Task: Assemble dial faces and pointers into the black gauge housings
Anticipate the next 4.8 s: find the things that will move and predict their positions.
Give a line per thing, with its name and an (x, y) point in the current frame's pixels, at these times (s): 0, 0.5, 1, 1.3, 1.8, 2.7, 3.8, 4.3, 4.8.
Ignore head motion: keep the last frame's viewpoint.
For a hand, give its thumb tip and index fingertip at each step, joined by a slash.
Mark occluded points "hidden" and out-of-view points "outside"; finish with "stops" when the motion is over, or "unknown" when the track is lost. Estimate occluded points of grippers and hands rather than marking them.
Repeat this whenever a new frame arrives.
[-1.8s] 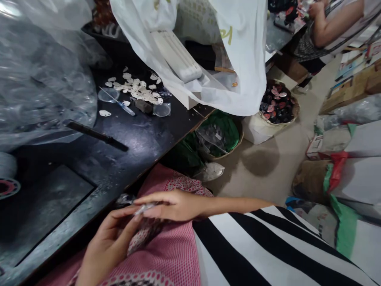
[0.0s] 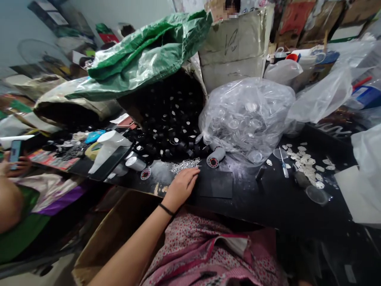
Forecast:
clear bag of plastic lenses: (247, 119) (247, 119) (247, 119) (247, 119) (247, 119) (246, 116) (206, 119) stops
black gauge housing: hidden hidden hidden hidden hidden hidden (146, 145) (171, 175) (173, 178)
left hand: (198, 176)/(201, 172) (197, 170)/(198, 163) (193, 176)/(198, 170) (191, 177)/(196, 171) (203, 188)/(205, 175) (164, 162)/(164, 151) (140, 143)/(146, 139) (165, 171)/(174, 171) (167, 176)/(175, 172)

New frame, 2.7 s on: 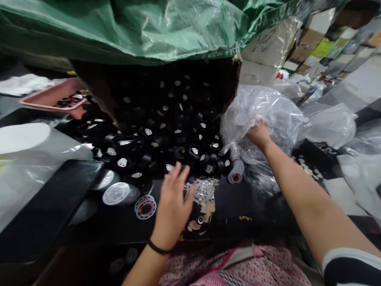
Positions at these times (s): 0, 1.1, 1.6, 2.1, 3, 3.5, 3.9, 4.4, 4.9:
black gauge housing: hidden (169, 163) (208, 202) (213, 206) (225, 206) (226, 214) (200, 219) (192, 213) (199, 215)
red and grey dial face: hidden hidden (233, 176) (242, 182) (231, 209) (226, 216) (200, 219) (191, 212) (199, 216)
left hand: (195, 185)/(191, 168) (164, 161)/(164, 151) (201, 198)/(205, 195) (210, 206)/(208, 196) (221, 206)/(220, 198) (228, 217)/(225, 204) (201, 217)/(200, 212) (192, 211)/(194, 205) (198, 215)/(199, 208)
right hand: (240, 127)/(244, 119) (241, 176)/(239, 170) (237, 174)/(234, 173) (241, 183)/(238, 176) (236, 200)/(232, 201) (230, 210)/(229, 205) (214, 198)/(214, 199) (211, 196)/(212, 199) (212, 207)/(212, 210)

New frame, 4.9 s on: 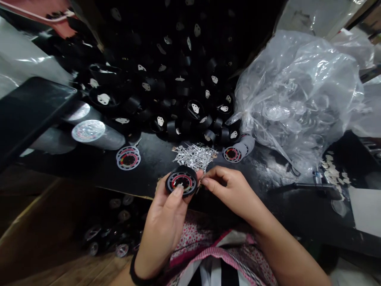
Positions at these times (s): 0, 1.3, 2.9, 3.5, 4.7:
black gauge housing: (182, 183) (209, 181) (228, 192) (232, 187) (233, 186)
red and grey dial face: (182, 184) (210, 184) (228, 192) (232, 186) (233, 185)
small white pointer: (201, 184) (212, 186) (228, 191) (232, 186) (233, 185)
short metal punch: hidden hidden (361, 196) (244, 190) (242, 188)
left hand: (180, 182)/(183, 175) (212, 186)/(211, 175) (227, 188)/(230, 187) (226, 182)/(234, 181) (233, 184)/(233, 180)
right hand: (201, 179)/(201, 182) (217, 185)/(217, 192) (354, 198)/(352, 183) (275, 183)/(274, 186) (260, 196)/(257, 218)

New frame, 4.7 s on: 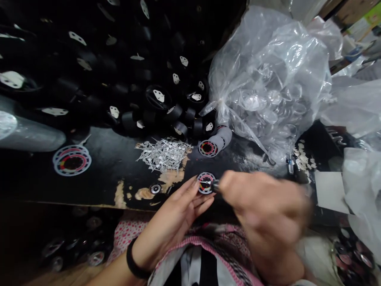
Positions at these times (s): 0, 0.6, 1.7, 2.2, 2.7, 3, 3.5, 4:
black gauge housing: (206, 184) (200, 182) (197, 181) (199, 179) (200, 182) (199, 182) (200, 181) (200, 178)
red and grey dial face: (206, 183) (200, 182) (198, 182) (199, 180) stops
small white pointer: (206, 183) (200, 182) stops
short metal punch: (215, 186) (251, 163) (251, 163) hidden hidden hidden hidden hidden
long black tapping rod: hidden (265, 166) (269, 165) (271, 170) hidden hidden hidden hidden
clear round lens cover: hidden hidden hidden hidden hidden hidden (286, 130) (216, 173)
left hand: (205, 182)/(207, 177) (192, 178)/(201, 176) (187, 178)/(188, 169) (194, 176)/(193, 169) (192, 179)/(193, 171) (191, 179)/(192, 170) (192, 177)/(195, 169) (189, 175)/(195, 165)
right hand: (225, 198)/(222, 222) (280, 161)/(271, 158) (272, 163)/(271, 155) (292, 138)/(286, 132) (267, 126)/(263, 122) (276, 119)/(274, 116) (287, 124)/(286, 122) (236, 159)/(231, 155)

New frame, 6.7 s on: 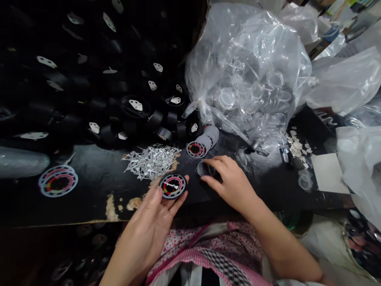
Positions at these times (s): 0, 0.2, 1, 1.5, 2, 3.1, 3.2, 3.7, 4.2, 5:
black gauge housing: (173, 186) (172, 185) (194, 199) hidden hidden hidden hidden hidden hidden hidden
clear round lens cover: (205, 169) (212, 164) (193, 199) hidden hidden hidden hidden hidden hidden hidden
black gauge housing: hidden hidden hidden hidden hidden (149, 191) (151, 187) (168, 182) (179, 189) (123, 201)
red and grey dial face: hidden hidden hidden hidden hidden (194, 160) (182, 179) (183, 186) (183, 191) (123, 200)
left hand: (162, 182)/(174, 172) (163, 180)/(177, 173) (203, 197)/(199, 176) unknown
right hand: (205, 176)/(205, 163) (221, 159)/(213, 157) (197, 171)/(199, 188) unknown

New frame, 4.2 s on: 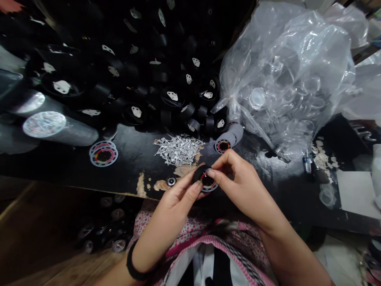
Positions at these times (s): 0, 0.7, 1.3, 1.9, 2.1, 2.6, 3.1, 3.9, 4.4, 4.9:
short metal punch: hidden hidden hidden hidden hidden hidden hidden (246, 174) (254, 161) (223, 170)
black gauge housing: (205, 179) (157, 180) (169, 169) (192, 170) (194, 171) (192, 178) (194, 180) (212, 175) (214, 175) (216, 177)
red and grey dial face: (208, 180) (157, 179) (169, 169) (192, 171) (195, 173) (194, 177) (194, 180) (212, 175) (214, 175) (216, 177)
small white pointer: hidden hidden (193, 170) (193, 174) (195, 176) (194, 179) (194, 182) (212, 174) (213, 175) hidden
left hand: (202, 181)/(206, 166) (159, 175)/(162, 167) (170, 169)/(176, 164) (193, 173)/(192, 163) (195, 176)/(194, 167) (192, 188)/(189, 176) (193, 175)/(192, 171) (206, 173)/(213, 169) (209, 173)/(215, 169) (212, 174)/(219, 168)
right hand: (209, 170)/(215, 171) (184, 162)/(188, 164) (192, 173)/(195, 173) (199, 174)/(199, 180) (202, 175)/(202, 182) (199, 185)/(201, 196) (286, 156)/(276, 144) (243, 177)/(236, 169) (247, 158)/(242, 154) (230, 162)/(217, 164)

